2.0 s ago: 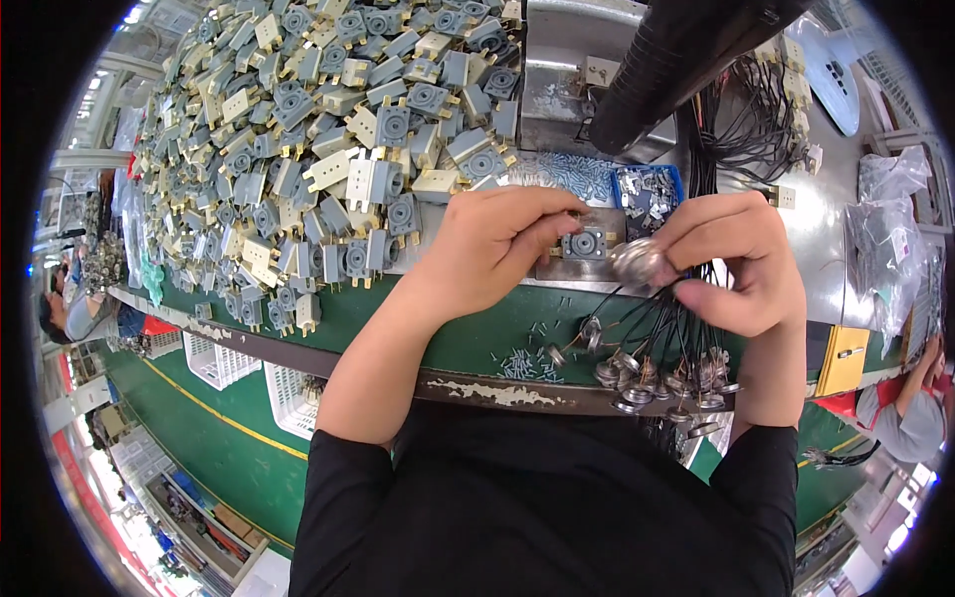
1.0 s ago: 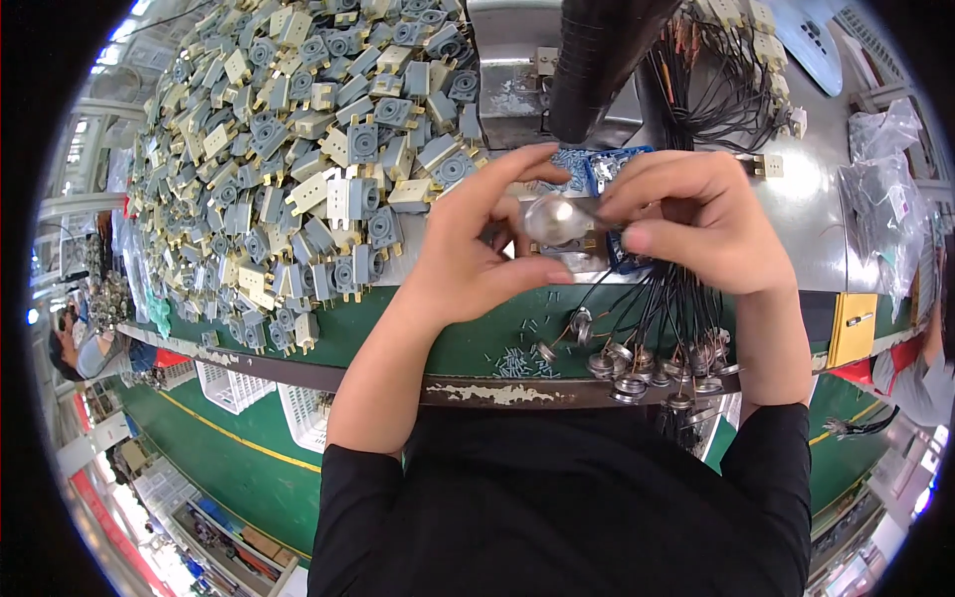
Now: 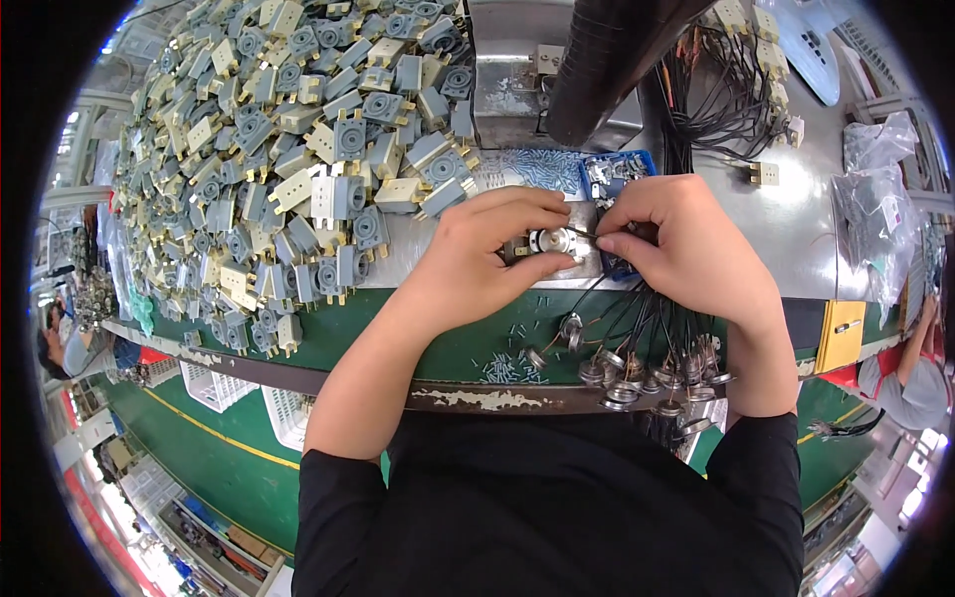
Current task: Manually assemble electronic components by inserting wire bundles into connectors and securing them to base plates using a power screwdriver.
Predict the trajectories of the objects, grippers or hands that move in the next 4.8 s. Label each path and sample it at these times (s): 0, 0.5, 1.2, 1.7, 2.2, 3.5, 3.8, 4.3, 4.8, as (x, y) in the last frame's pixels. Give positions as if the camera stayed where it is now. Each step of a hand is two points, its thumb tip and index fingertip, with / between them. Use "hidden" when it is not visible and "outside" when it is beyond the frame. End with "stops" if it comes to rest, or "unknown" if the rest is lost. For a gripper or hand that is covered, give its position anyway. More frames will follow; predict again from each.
black power screwdriver: (619, 45) (619, 45) (619, 45) (619, 45) (619, 45) outside outside (625, 120) (641, 134)
right hand: (616, 240)/(610, 228) (614, 219)/(597, 213) (607, 230)/(591, 220) (595, 221)/(573, 186) (613, 215)/(626, 168) unknown

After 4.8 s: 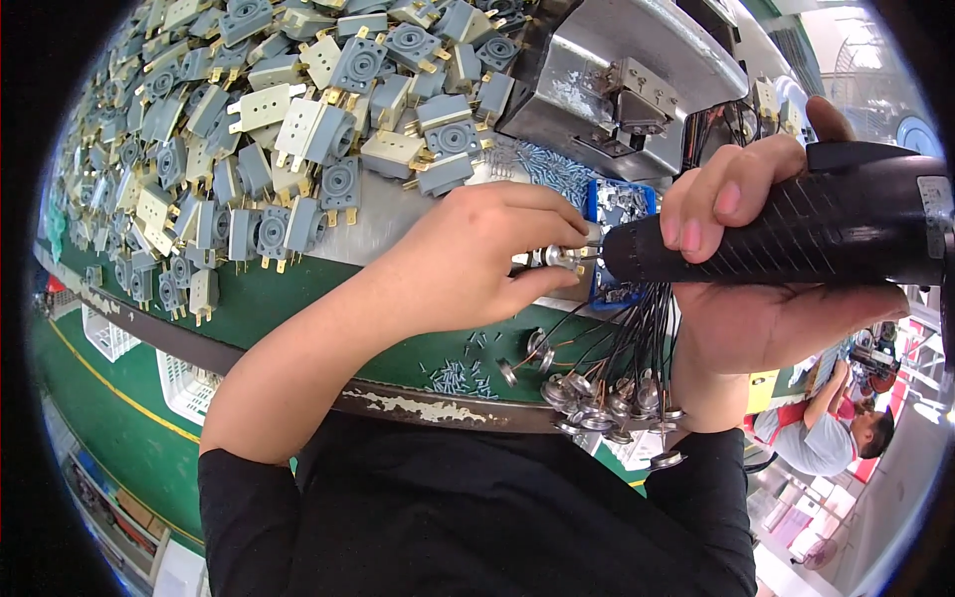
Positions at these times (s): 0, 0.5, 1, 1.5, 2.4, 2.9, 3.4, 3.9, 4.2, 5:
black power screwdriver: (798, 227) (795, 260) (837, 227) (834, 94) (827, 86) (846, 150) (850, 172) (848, 169) (846, 175) (807, 204)
left hand: (559, 279)/(572, 245) (564, 275)/(571, 242) (562, 279)/(574, 242) (557, 283)/(574, 246) (559, 283)/(572, 246) (566, 272)/(570, 207) (563, 255)/(566, 234) (561, 253)/(562, 235) (562, 249)/(569, 236) (574, 273)/(573, 230)
right hand: (908, 398)/(810, 68) (866, 412)/(798, 142) unknown

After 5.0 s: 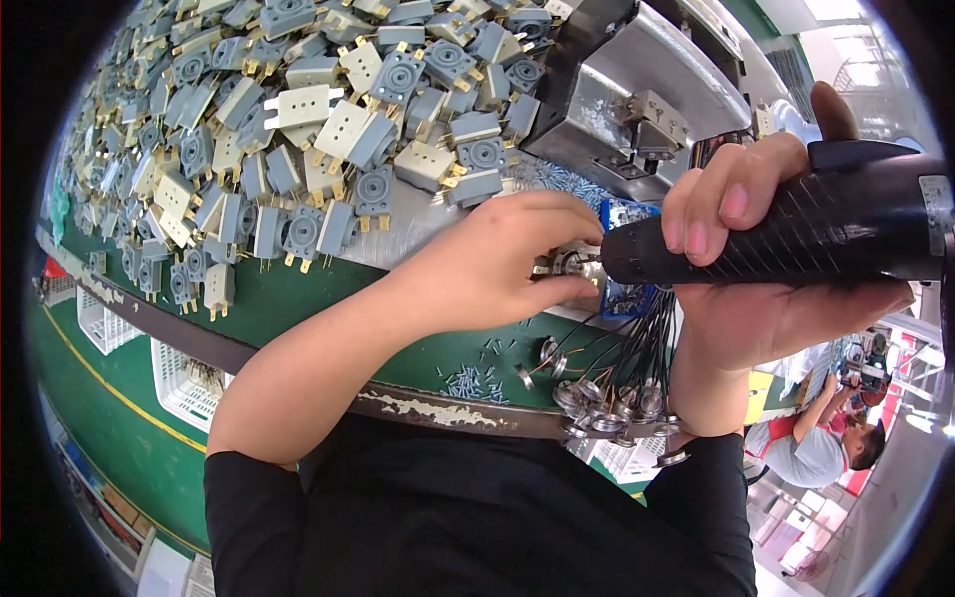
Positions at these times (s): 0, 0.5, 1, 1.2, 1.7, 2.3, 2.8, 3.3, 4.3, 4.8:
black power screwdriver: (798, 227) (777, 228) (775, 263) (774, 272) (809, 157) (762, 144) (777, 140) stops
gray thermostat switch block: (564, 266) (561, 271) (556, 267) (553, 269) (562, 270) (557, 287) (562, 263) (612, 300) hidden hidden
round metal capsule with black wire: (571, 263) (569, 270) (562, 264) (559, 265) (573, 267) (569, 285) (577, 257) (619, 293) hidden hidden
left hand: (589, 285)/(589, 245) (582, 293)/(570, 257) (580, 294)/(578, 256) (579, 294)/(576, 256) (576, 288)/(592, 246) (566, 304)/(579, 276) (564, 273)/(572, 232) (581, 331)/(570, 249) (566, 354)/(573, 333) (571, 330)/(577, 315)
right hand: (911, 399)/(813, 64) (881, 419)/(801, 90) (831, 431)/(770, 158) (821, 438)/(758, 171) (917, 246)/(808, 56) (769, 195)/(728, 119) (586, 296)/(601, 247) (615, 300)/(650, 265) (665, 266)/(677, 281) (740, 264)/(717, 246)

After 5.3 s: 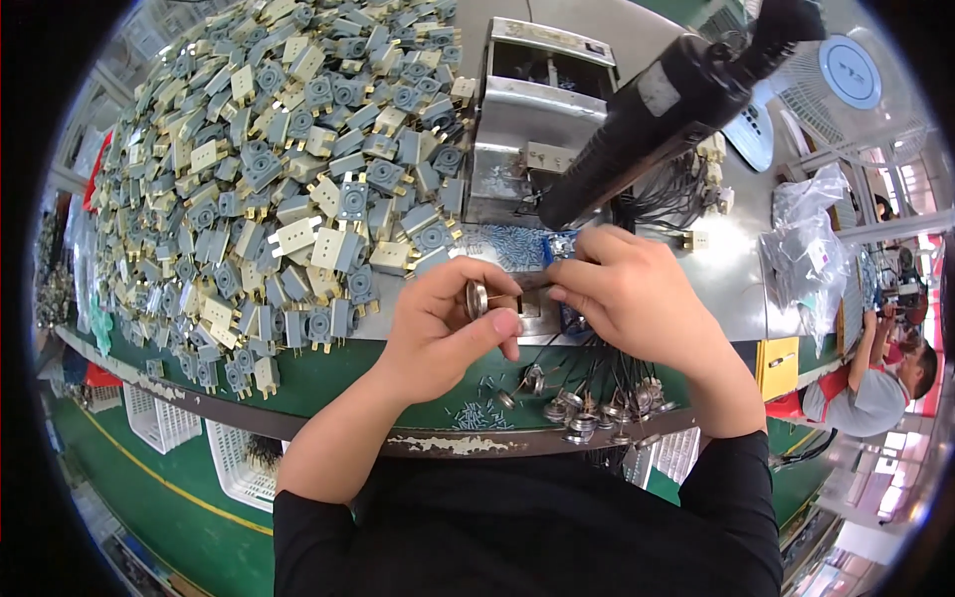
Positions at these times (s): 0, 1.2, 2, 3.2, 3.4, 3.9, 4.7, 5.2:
round metal capsule with black wire: (476, 298) (516, 315) (497, 319) (507, 306) (501, 274) (506, 276) (573, 284) (557, 277)
left hand: (513, 328)/(511, 288) (518, 345)/(535, 307) (519, 335)/(482, 308) (507, 306)/(519, 306) (509, 286)/(509, 267) (506, 282)/(522, 301) (358, 268)/(338, 240) (349, 275)/(337, 230)
right hand: (567, 298)/(563, 284) (560, 310)/(559, 302) (526, 304)/(536, 296) (559, 320)/(514, 290) (542, 300)/(503, 263) (549, 273)/(522, 254) (598, 276)/(580, 252) (582, 272)/(585, 270)

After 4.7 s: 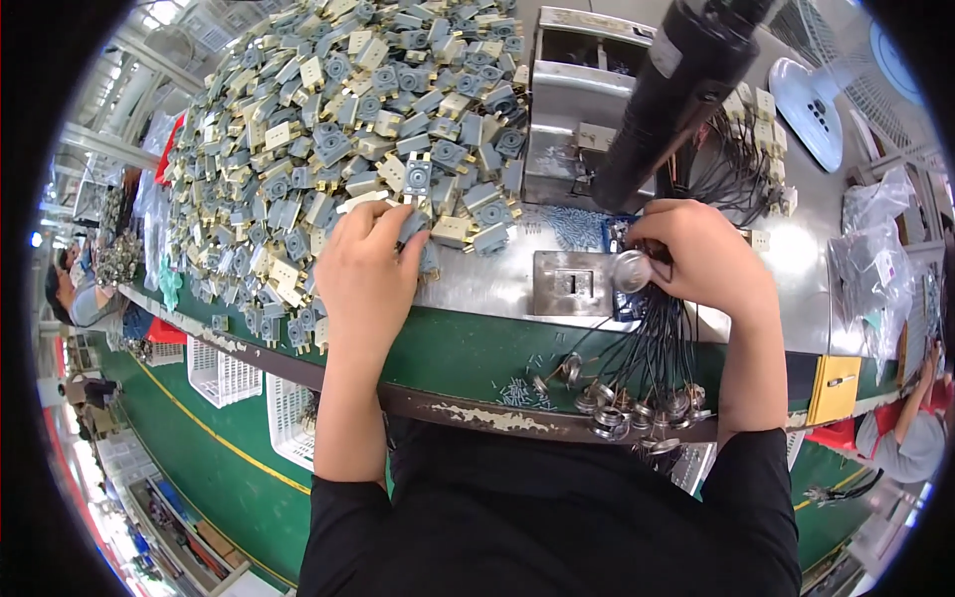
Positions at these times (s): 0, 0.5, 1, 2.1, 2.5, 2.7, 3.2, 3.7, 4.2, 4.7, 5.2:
round metal capsule with black wire: (631, 270) (614, 262) (596, 253) (663, 271) (673, 270) (667, 269) (669, 272) (649, 220) (606, 241) (569, 259) (581, 281)
gray thermostat switch block: (409, 227) (417, 235) (478, 256) (573, 282) stops
left hand: (421, 239)/(403, 212) (408, 241)/(401, 202) (486, 286)/(465, 208) (504, 246)/(505, 225) (499, 252)/(507, 235) (528, 244)/(534, 231) (550, 252)/(552, 237) (572, 281)/(581, 263) (570, 303)/(570, 270) (576, 277)/(574, 228) (587, 303)/(582, 265)
right hand: (656, 264)/(640, 239) (642, 259)/(645, 258) (648, 244)/(650, 235) (658, 265)/(650, 254) (676, 278)/(659, 267) (672, 282)/(652, 271) (681, 291)/(670, 282) (667, 257)/(664, 227) (644, 269)/(637, 244) (610, 269)/(606, 256) (630, 279)/(620, 267)

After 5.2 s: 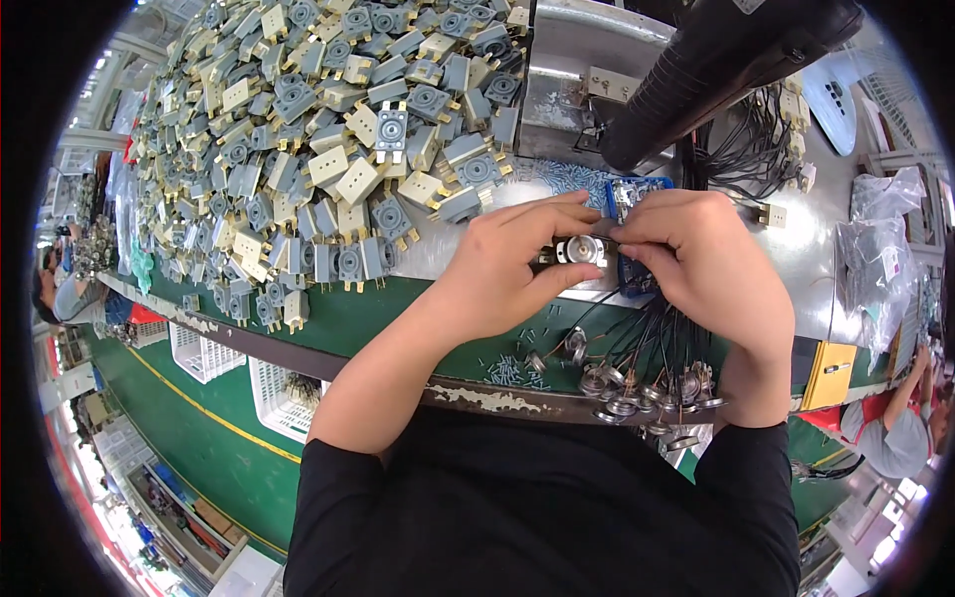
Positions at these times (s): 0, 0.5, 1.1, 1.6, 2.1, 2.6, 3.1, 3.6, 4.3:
black power screwdriver: (716, 63) (716, 63) (716, 63) (716, 63) (716, 63) (716, 63) (716, 63) (716, 63) (759, 11)
right hand: (639, 250)/(628, 236) (634, 257)/(634, 257) (628, 239)/(619, 231) (637, 225)/(613, 220) (618, 237)/(601, 215) (614, 241)/(605, 222) (610, 245)/(606, 232) (880, 207)/(871, 82) unknown

